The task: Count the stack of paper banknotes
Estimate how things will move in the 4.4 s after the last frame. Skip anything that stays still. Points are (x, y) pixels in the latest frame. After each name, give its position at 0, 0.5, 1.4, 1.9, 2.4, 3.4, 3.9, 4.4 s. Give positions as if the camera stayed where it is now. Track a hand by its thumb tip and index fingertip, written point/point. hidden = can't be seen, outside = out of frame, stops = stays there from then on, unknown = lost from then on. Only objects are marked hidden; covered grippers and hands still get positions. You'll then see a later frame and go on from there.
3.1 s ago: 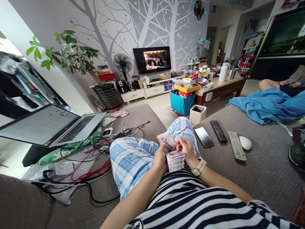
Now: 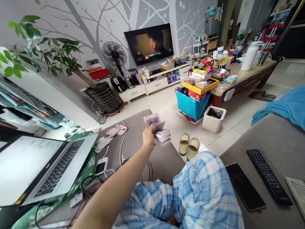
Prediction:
stack of purple banknotes: (158, 129) (138, 145) (151, 148) (151, 151) (151, 147) stops
left hand: (153, 127)/(153, 130) (135, 142)/(136, 141) (146, 141)/(150, 141) stops

